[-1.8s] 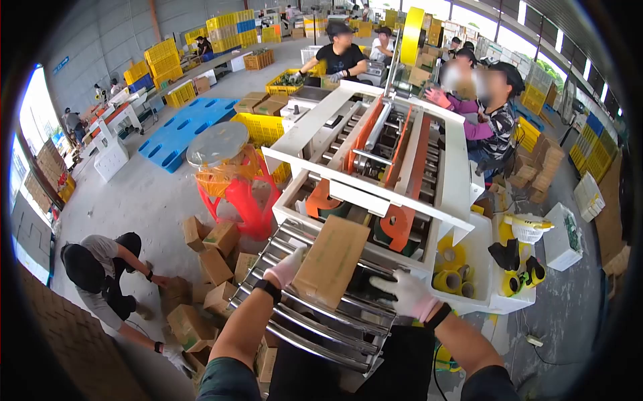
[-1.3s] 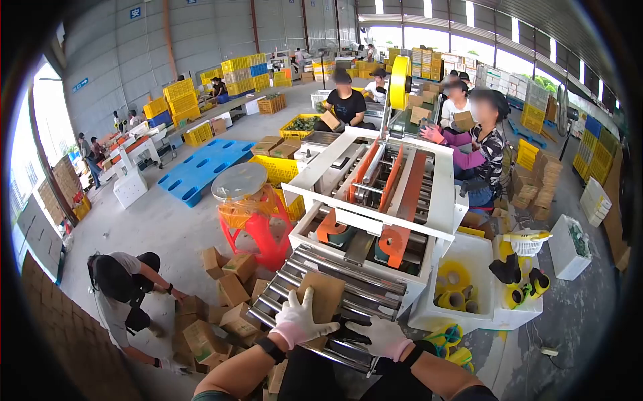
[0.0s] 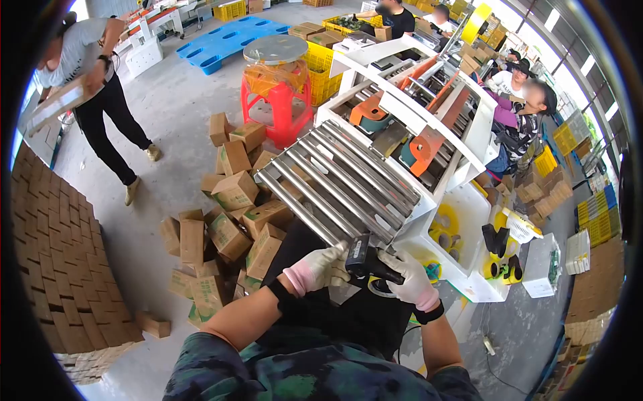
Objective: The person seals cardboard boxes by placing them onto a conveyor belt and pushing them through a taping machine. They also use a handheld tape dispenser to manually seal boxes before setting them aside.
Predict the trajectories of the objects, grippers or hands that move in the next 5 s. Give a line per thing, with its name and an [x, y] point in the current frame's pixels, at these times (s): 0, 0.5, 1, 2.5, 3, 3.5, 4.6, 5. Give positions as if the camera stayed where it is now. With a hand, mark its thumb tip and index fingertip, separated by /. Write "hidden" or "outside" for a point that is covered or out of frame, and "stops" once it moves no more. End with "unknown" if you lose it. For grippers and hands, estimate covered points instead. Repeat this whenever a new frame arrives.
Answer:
handheld tape dispenser: [370, 265] [352, 279] [348, 277] [419, 257] [446, 195] [412, 171] [384, 228] [396, 258]
small cardboard box: hidden hidden hidden hidden [399, 132] [368, 155] [351, 177] [256, 181]
left hand: [341, 242]/[352, 261] [337, 266]/[336, 270] [329, 266]/[331, 265] [324, 162]/[324, 168] [352, 109]/[356, 111] [355, 149]/[354, 147] [367, 180]/[341, 143] [267, 196]/[241, 159]
right hand: [384, 279]/[377, 254] [372, 299]/[361, 276] [365, 298]/[359, 270] [431, 277]/[423, 251] [453, 219]/[450, 190] [419, 186]/[408, 164] [390, 232]/[381, 203] [404, 271]/[401, 238]

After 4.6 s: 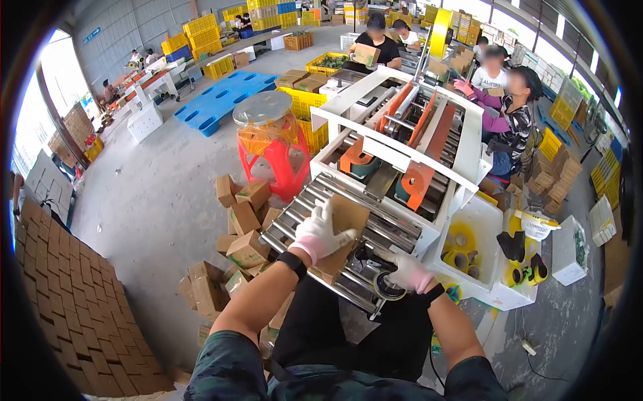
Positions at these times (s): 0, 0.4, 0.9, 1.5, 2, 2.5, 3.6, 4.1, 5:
handheld tape dispenser: [382, 273] [397, 299] [372, 312] [414, 315] [409, 317] [411, 317] [410, 315] [430, 323] [445, 262]
small cardboard box: [337, 236] [255, 250] [195, 273] hidden hidden hidden hidden hidden hidden
left hand: [355, 233]/[327, 202] [267, 261]/[239, 231] [345, 298]/[358, 310] [307, 280]/[310, 283] [316, 274]/[317, 276] [319, 271]/[319, 274] [318, 275]/[319, 278] [315, 270]/[317, 274] [324, 176]/[326, 179]
right hand: [389, 275]/[375, 249] [405, 310]/[400, 279] [391, 326]/[379, 301] [437, 328]/[422, 318] [427, 333]/[412, 318] [426, 331]/[412, 316] [429, 330]/[414, 317] [453, 335]/[437, 323] [459, 278]/[447, 259]

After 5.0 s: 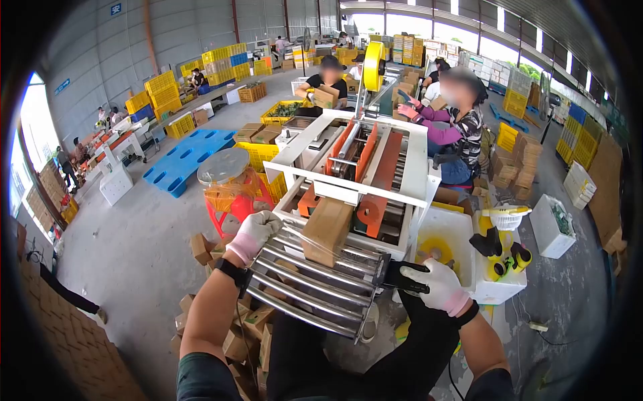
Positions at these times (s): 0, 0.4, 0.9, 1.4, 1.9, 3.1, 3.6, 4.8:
handheld tape dispenser: [402, 276] [366, 247] [333, 286] [336, 319] [348, 315] [402, 278] [382, 232] [336, 316]
small cardboard box: [328, 231] [319, 241] [299, 275] [286, 289] [200, 320] hidden hidden hidden
small cardboard box: hidden hidden hidden hidden hidden [324, 202] [324, 202] [299, 289]
left hand: [278, 223]/[281, 225] [293, 230]/[295, 231] [284, 257]/[280, 257] [304, 296]/[286, 255] [285, 304]/[295, 309] [258, 244]/[266, 240] [278, 211]/[284, 208] [311, 294]/[291, 253]
right hand: [420, 287]/[402, 272] [387, 256]/[366, 244] [347, 300]/[334, 285] [344, 323]/[328, 302] [367, 323]/[350, 307] [423, 289]/[404, 276] [395, 243]/[383, 227] [344, 316]/[328, 298]

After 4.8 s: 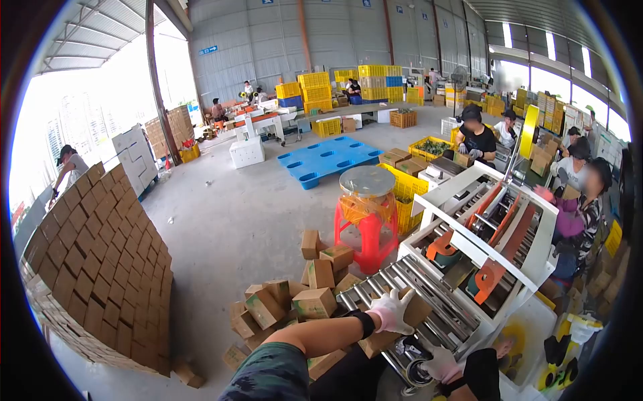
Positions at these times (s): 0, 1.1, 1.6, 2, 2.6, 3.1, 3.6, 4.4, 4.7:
handheld tape dispenser: [415, 361] [416, 373] [425, 370] [491, 333] [452, 315] [439, 343] [439, 361] [418, 369] [418, 370]
small cardboard box: [396, 323] [289, 316] [289, 316] [289, 316] [289, 316] [289, 316] [289, 316] hidden hidden
small cardboard box: hidden hidden [458, 274] [458, 274] [428, 294] [412, 309] [376, 306] [288, 312] [288, 312]
left hand: [410, 332]/[412, 289] [401, 358]/[412, 363] [410, 355]/[414, 356] [415, 248]/[418, 251] [417, 273]/[416, 270] [415, 298]/[414, 294] [383, 318]/[372, 278] [401, 354]/[410, 359] [402, 357]/[404, 364]
right hand: [422, 364]/[418, 342] [426, 386]/[424, 368] [432, 382]/[428, 366] [498, 348]/[496, 332] [460, 330]/[455, 313] [443, 348]/[440, 329] [440, 373]/[444, 350] [425, 383]/[420, 364] [427, 383]/[419, 367]

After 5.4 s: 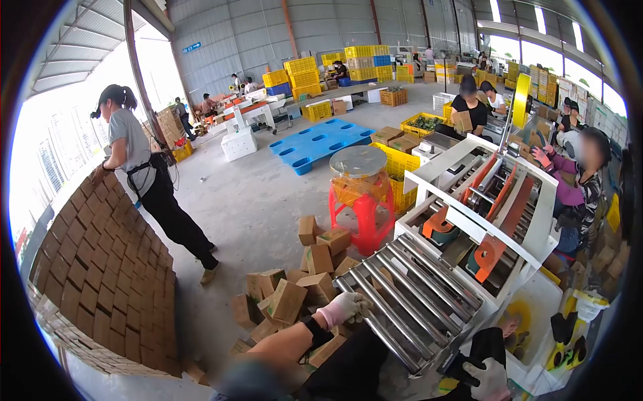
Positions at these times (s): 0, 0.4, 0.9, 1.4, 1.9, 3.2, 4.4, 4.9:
handheld tape dispenser: [459, 369] [458, 371] [456, 370] [457, 369] [456, 366] [484, 331] [440, 310] [443, 327]
small cardboard box: hidden hidden hidden hidden hidden [461, 249] [415, 279] [411, 288]
left hand: [362, 306]/[371, 306] [369, 307]/[374, 310] [368, 306]/[371, 310] [365, 303]/[372, 305] [367, 302]/[372, 303] [395, 244]/[399, 248] [422, 271]/[410, 269] [415, 268]/[406, 272]
right hand: [474, 377]/[466, 366] [471, 380]/[464, 368] [468, 379]/[462, 366] [468, 378]/[463, 365] [468, 377]/[462, 362] [491, 351]/[487, 328] [448, 327]/[442, 308] [446, 329]/[444, 304]

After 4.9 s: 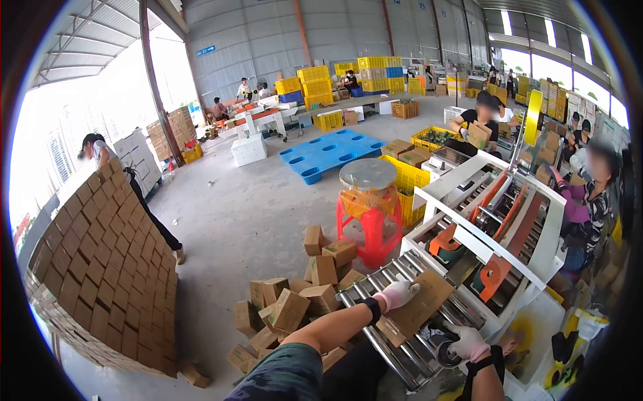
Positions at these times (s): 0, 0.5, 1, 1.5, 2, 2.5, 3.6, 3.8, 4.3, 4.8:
handheld tape dispenser: [444, 346] [459, 356] [455, 366] [432, 376] [434, 373] [461, 358] [442, 326] [445, 348] [440, 361] [428, 378]
small cardboard box: [415, 307] [419, 307] [303, 288] [245, 340] stops
small cardboard box: hidden hidden hidden hidden [466, 276] [466, 276] [418, 296] [417, 302] [345, 295] [308, 318]
left hand: [420, 287]/[411, 290] [424, 336]/[427, 290] [334, 306]/[317, 276] [413, 367]/[424, 371] [416, 360]/[423, 366] [411, 329]/[423, 325] [434, 296]/[423, 273] [430, 322]/[419, 276] [356, 307]/[335, 270] [410, 358]/[419, 365]
right hand: [448, 349]/[447, 323] [461, 366]/[467, 338] [458, 381]/[465, 354] [443, 390]/[441, 371] [445, 390]/[441, 371] [473, 374]/[465, 358] [454, 345]/[448, 325] [443, 350]/[442, 327] [444, 374]/[447, 350] [443, 387]/[433, 372]

